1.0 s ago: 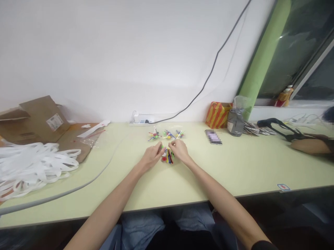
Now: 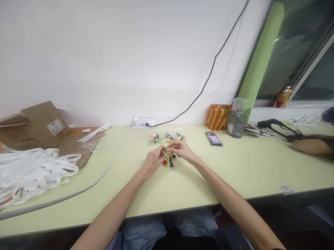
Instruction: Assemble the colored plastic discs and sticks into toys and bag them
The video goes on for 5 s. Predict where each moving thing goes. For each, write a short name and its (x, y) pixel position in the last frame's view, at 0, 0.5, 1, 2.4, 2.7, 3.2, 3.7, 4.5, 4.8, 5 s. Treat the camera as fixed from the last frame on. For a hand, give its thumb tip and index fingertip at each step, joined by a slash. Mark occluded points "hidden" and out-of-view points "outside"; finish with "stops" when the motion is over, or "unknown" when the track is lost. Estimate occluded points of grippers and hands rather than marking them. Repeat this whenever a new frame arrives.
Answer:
green plastic disc: (165, 150) (166, 146) (179, 161) (174, 161) stops
clear plastic bag: (154, 138) (154, 138) (154, 138) (154, 138) (154, 138) (154, 138) (154, 138) (154, 140) (157, 136) (174, 135)
left hand: (170, 153)/(166, 153) (168, 154)/(168, 143) (156, 151)/(158, 139) (146, 158)/(154, 149) (146, 156)/(155, 147) (142, 150)/(150, 140) (150, 146)/(151, 138) (144, 150)/(141, 145) (144, 150)/(141, 144) (144, 149)/(141, 142)
right hand: (168, 150)/(167, 150) (168, 148)/(167, 145) (182, 163)/(177, 162) (179, 161)/(181, 156) (178, 162)/(179, 154) (188, 154)/(185, 140) (185, 149)/(182, 139) (157, 144)/(152, 140) (160, 140)/(155, 137) (174, 140)/(173, 134)

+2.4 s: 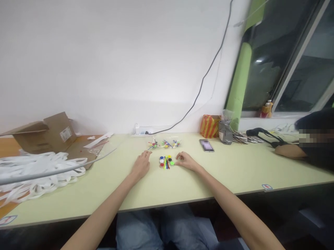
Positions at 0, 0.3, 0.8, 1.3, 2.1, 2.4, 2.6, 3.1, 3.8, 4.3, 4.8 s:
clear plastic bag: (154, 144) (154, 144) (154, 144) (154, 144) (154, 146) (156, 142) (170, 141) (188, 148) (192, 144) (194, 142) (193, 139)
left hand: (146, 161)/(153, 153) (146, 160)/(155, 151) (143, 154)/(150, 146) (150, 152)/(151, 144) (145, 155)/(142, 151) (145, 155)/(142, 150) (144, 154)/(141, 148) (146, 155)/(148, 146) (147, 157)/(149, 147) (144, 156)/(145, 147) (144, 156)/(145, 146)
right hand: (175, 164)/(177, 160) (174, 165)/(175, 158) (184, 158)/(181, 145) (181, 154)/(178, 144) (156, 149)/(152, 146) (159, 146)/(154, 143) (171, 145)/(170, 139) (192, 142)/(190, 143) unknown

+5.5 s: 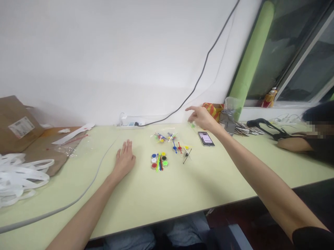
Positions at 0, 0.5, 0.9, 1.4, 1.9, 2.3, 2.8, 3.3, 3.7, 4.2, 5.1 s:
clear plastic bag: (190, 131) (187, 131) (185, 133) (185, 133) (170, 140) (156, 135) (162, 140) (139, 143) (150, 139) stops
green plastic disc: (193, 125) (188, 130) (183, 130) (181, 127) hidden hidden hidden hidden (183, 148) hidden hidden
left hand: (131, 155)/(132, 142) (160, 143)/(153, 128) (180, 132)/(179, 132) (181, 131)/(181, 129) (164, 135)/(172, 138) (158, 141)/(156, 135) (159, 146)/(158, 143) (136, 145)/(131, 138) (144, 149)/(146, 147) (150, 151)/(152, 145) (158, 149)/(164, 140)
right hand: (192, 121)/(185, 113) (187, 124)/(178, 119) (189, 129)/(188, 121) (191, 127)/(190, 128) (182, 145)/(175, 143) (168, 146)/(169, 137) (172, 145)/(172, 136) (181, 141)/(179, 134) (187, 139)/(184, 133) (183, 144)/(177, 143) (186, 138)/(183, 139)

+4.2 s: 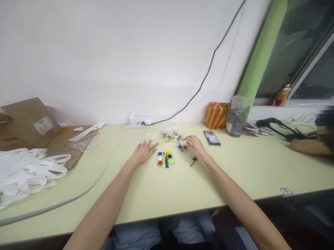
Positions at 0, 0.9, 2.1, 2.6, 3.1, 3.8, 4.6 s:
green plastic disc: hidden hidden (169, 149) (169, 148) (170, 148) (176, 152) (175, 152)
green plastic stick: hidden hidden (173, 144) (178, 148) (179, 149) hidden hidden
left hand: (156, 149)/(157, 143) (164, 147)/(169, 138) (172, 152)/(171, 150) (168, 152)/(168, 155) (171, 151)/(170, 147) (157, 141)/(158, 135) (157, 142)/(157, 136)
right hand: (188, 143)/(182, 142) (191, 137)/(188, 138) (171, 147)/(173, 148) (175, 146)/(178, 149) (171, 146)/(172, 149) (180, 152)/(176, 152) (179, 151)/(177, 152)

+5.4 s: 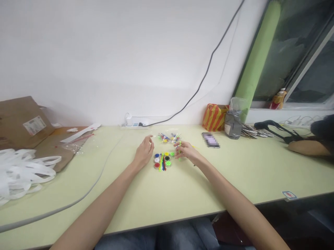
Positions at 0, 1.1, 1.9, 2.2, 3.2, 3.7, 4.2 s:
green plastic stick: (178, 148) hidden (180, 162) stops
blue plastic disc: hidden hidden hidden (177, 148) (177, 148) (177, 147) (169, 147)
left hand: (153, 143)/(153, 137) (151, 144)/(154, 136) (148, 146)/(152, 138) (149, 147)/(152, 138) (149, 146)/(153, 137) (154, 146)/(159, 141) (170, 150)/(172, 149)
right hand: (177, 149)/(175, 146) (177, 147)/(179, 150) (177, 154)/(175, 152) (180, 154)/(177, 155) (181, 158)/(178, 159) (179, 148)/(178, 149) (168, 152)/(170, 149)

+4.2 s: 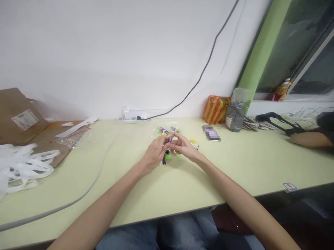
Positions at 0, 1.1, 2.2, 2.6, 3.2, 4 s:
blue plastic disc: (169, 141) (171, 141) (173, 151) stops
blue plastic stick: (171, 139) (179, 137) (177, 149) (176, 143) (179, 153) (179, 147)
left hand: (170, 144)/(172, 143) (170, 145)/(168, 130) (160, 138)/(162, 125) (159, 137)/(160, 125) (156, 136)/(156, 124) (158, 138)/(159, 125)
right hand: (168, 146)/(170, 143) (173, 141)/(173, 142) (176, 151)/(172, 150) (175, 146)/(174, 145) (179, 149)/(179, 150) (183, 150)/(183, 151)

